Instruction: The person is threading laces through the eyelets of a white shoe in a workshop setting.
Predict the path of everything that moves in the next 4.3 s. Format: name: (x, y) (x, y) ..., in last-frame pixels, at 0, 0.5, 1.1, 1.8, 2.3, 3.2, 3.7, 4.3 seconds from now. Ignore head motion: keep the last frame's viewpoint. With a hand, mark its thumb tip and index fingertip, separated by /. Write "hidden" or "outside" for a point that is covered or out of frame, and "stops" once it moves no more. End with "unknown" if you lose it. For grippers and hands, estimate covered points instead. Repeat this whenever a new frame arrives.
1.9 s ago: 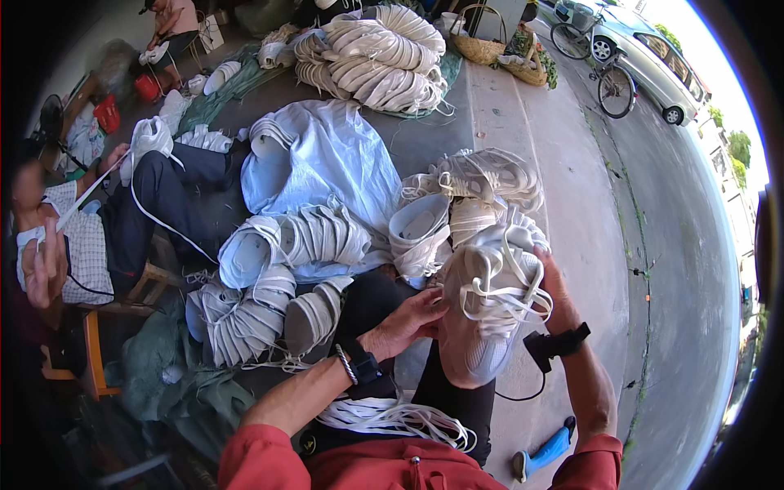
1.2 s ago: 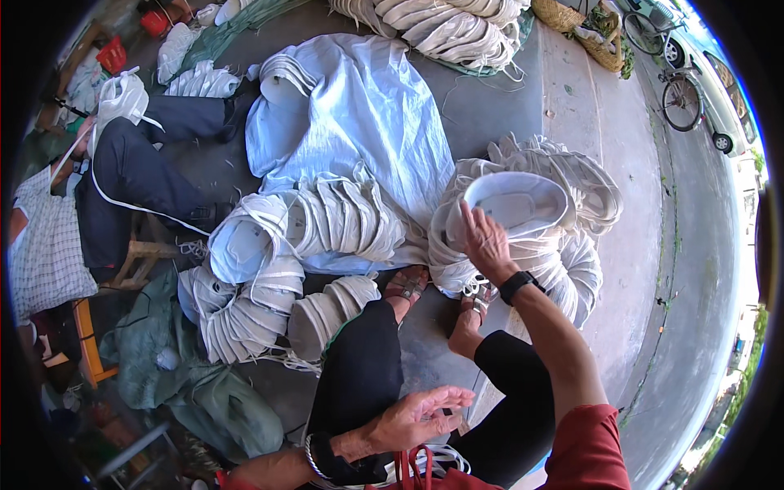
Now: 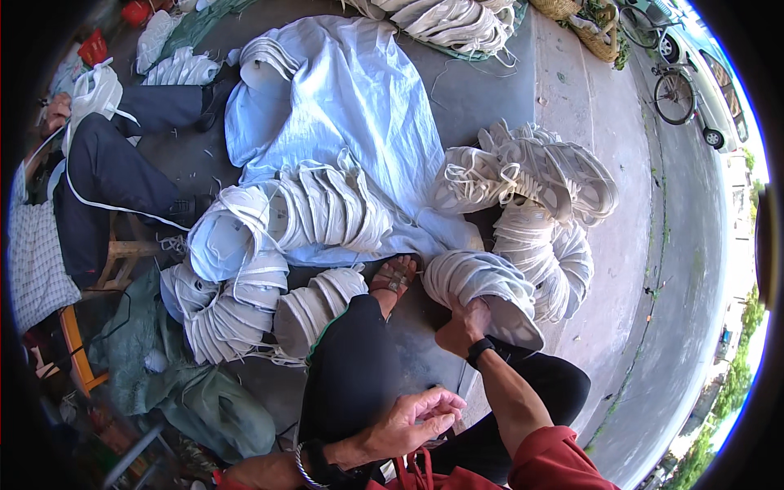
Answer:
white laced shoe upper: (508, 314) (510, 304) (510, 276) (504, 242) (501, 244) (508, 243) stops
stack of nested white shoe uppers: (469, 282) (463, 273) (459, 267) (453, 245) (444, 252) (467, 248) stops
white mesh shoe upper: (298, 323) (298, 323) (298, 323) (298, 323) (298, 323) (255, 343) outside (517, 450)
left hand: (451, 419)/(463, 407) (459, 417)/(468, 408) (458, 418)/(468, 410) (456, 411)/(466, 404) (347, 384)/(368, 380) (238, 346)/(245, 335) (122, 465)/(137, 455) (511, 385)/(518, 384)
right hand: (451, 300)/(467, 301) (449, 288)/(463, 281) (457, 299)/(463, 283) (464, 276)/(467, 260) (472, 286)/(480, 259) (566, 333)/(566, 319) (538, 476)/(547, 408) (586, 472)/(592, 398)

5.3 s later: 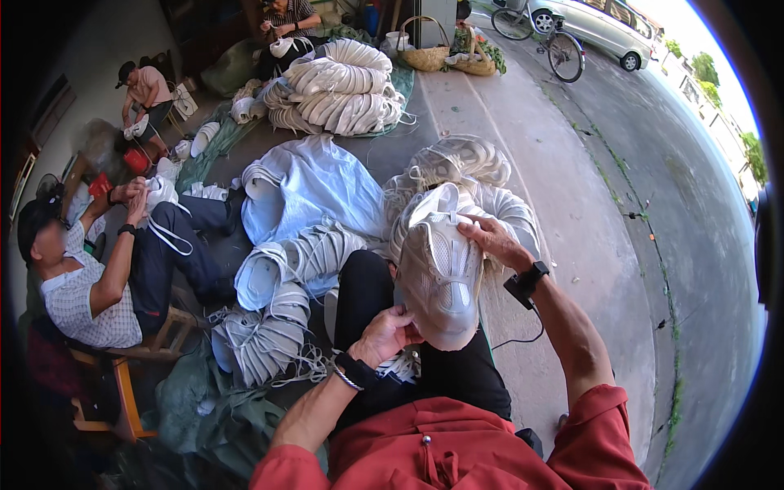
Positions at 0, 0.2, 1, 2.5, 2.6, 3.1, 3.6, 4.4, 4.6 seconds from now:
white mesh shoe upper: (440, 272) (441, 272) (428, 285) stops
white flat shoelace: hidden hidden (375, 370) (521, 270) (522, 270) (529, 286) (424, 323) (426, 292) (429, 291)
left hand: (411, 312)/(417, 309) (410, 306)/(415, 304) (362, 361)/(357, 356) (308, 311)/(307, 313) (308, 310)/(307, 311) (323, 308)/(325, 311) (416, 318)/(415, 324) (415, 286)/(413, 302) (419, 282)/(414, 301)
right hand: (463, 226)/(458, 220) (465, 228)/(460, 218) (429, 242)/(434, 221) (655, 228)/(653, 221) (644, 231)/(643, 224) (665, 222)/(664, 215) (431, 329)/(421, 323) (448, 291)/(447, 288) (446, 285)/(446, 283)

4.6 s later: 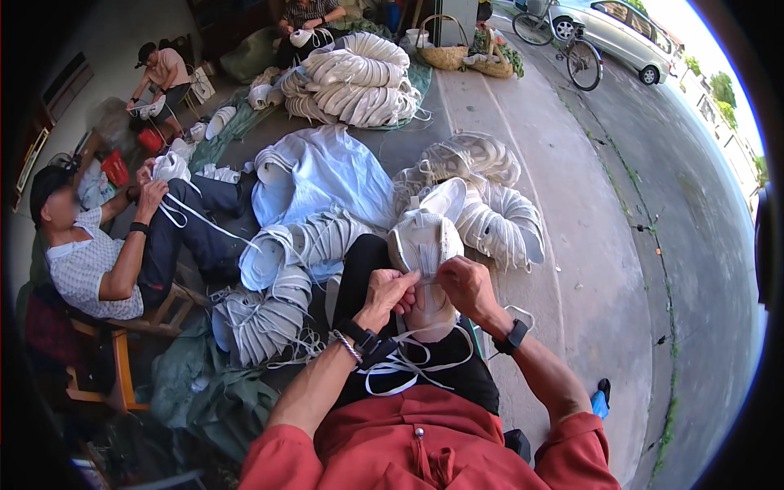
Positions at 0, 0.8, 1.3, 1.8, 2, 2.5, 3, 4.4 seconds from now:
left hand: (418, 271)/(411, 290) (420, 272)/(416, 289) (422, 272)/(416, 291) (423, 273)/(417, 290) (424, 272)/(417, 289) (423, 272)/(416, 290) (420, 272)/(415, 291) (417, 275)/(410, 273)

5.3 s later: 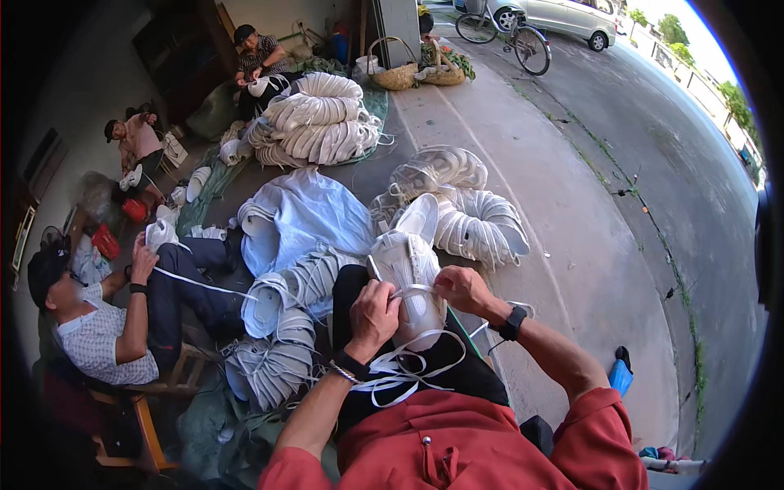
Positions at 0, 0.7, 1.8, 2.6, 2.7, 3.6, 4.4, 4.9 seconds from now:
white flat shoelace: (414, 289) (404, 292) (416, 284) stops
left hand: (396, 298)/(390, 294) (265, 384)/(262, 381) (238, 380)/(240, 384) (222, 447)/(219, 447) (224, 453)/(221, 451) (222, 470)/(222, 466) outside/(228, 489) (224, 438)/(226, 438)
right hand: (443, 287)/(441, 284) (455, 295)/(453, 294) (613, 233)/(611, 235) (659, 268)/(659, 268) (658, 276)/(658, 275) (639, 298)/(635, 294) (634, 311)/(631, 307) (636, 315)/(633, 313)

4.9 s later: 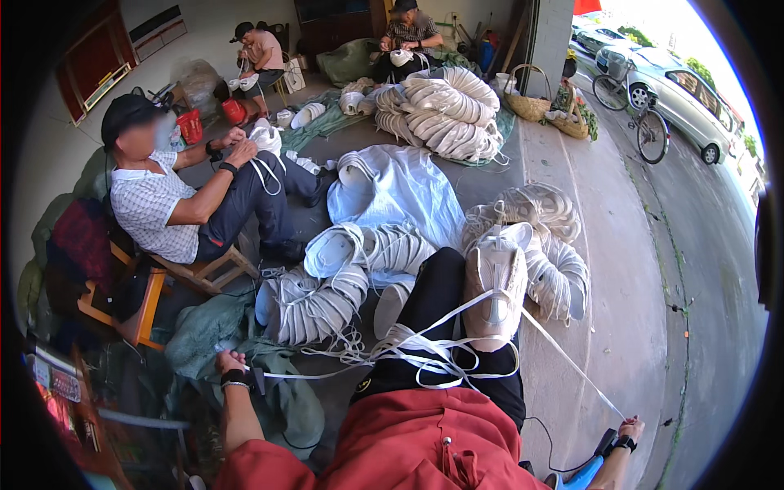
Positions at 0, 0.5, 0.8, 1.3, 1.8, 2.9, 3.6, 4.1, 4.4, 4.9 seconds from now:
white flat shoelace: (495, 293) (492, 300) (493, 302) (492, 301) (491, 301) (490, 298) (494, 296) (486, 308) (485, 307) (483, 299)
left hand: (227, 347)/(230, 348) (457, 282)/(459, 291) (474, 302)/(470, 314) (475, 301)/(471, 313) (473, 300)/(468, 310) (476, 299)/(468, 304) (481, 298)/(474, 304) (481, 306)/(473, 311) (482, 308)/(473, 316) (480, 301)/(475, 291)
right hand: (639, 418)/(638, 415) (626, 439)/(627, 437) (616, 446)/(615, 447) (603, 449)/(601, 452) (590, 386)/(588, 385) (509, 300)/(510, 295) (515, 286)/(516, 282) (484, 297)/(483, 272) (483, 302)/(485, 287) (485, 304)/(485, 294)

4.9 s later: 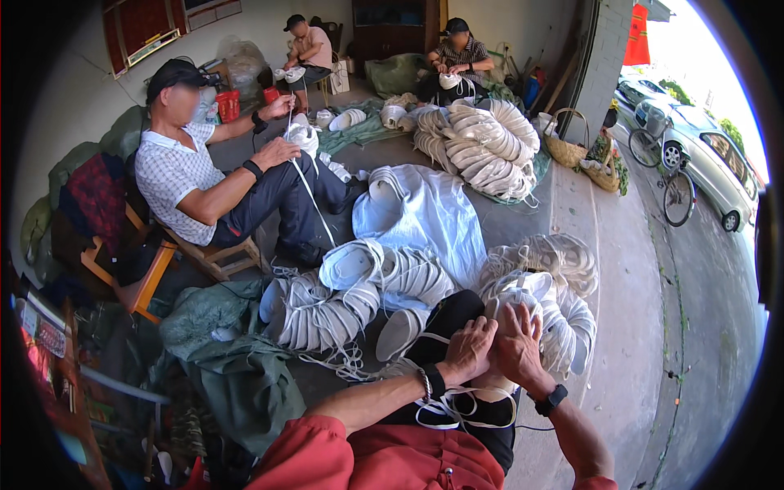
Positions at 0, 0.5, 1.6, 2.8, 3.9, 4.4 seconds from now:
white mesh shoe upper: (505, 339) (505, 342) (521, 358) (525, 358) (516, 349) (520, 352)
white flat shoelace: (495, 347) (500, 343) (520, 351) (526, 351) (509, 338) (511, 341)
left hand: (491, 348)/(489, 337) (488, 348)/(490, 337) (516, 359)/(514, 351) (513, 358)/(514, 351) (502, 343)/(501, 337) (505, 348)/(502, 342)
right hand: (496, 351)/(498, 342) (500, 348)/(499, 344) (519, 355)/(521, 344) (526, 356)/(526, 351) (509, 346)/(510, 338) (506, 350)/(508, 339)

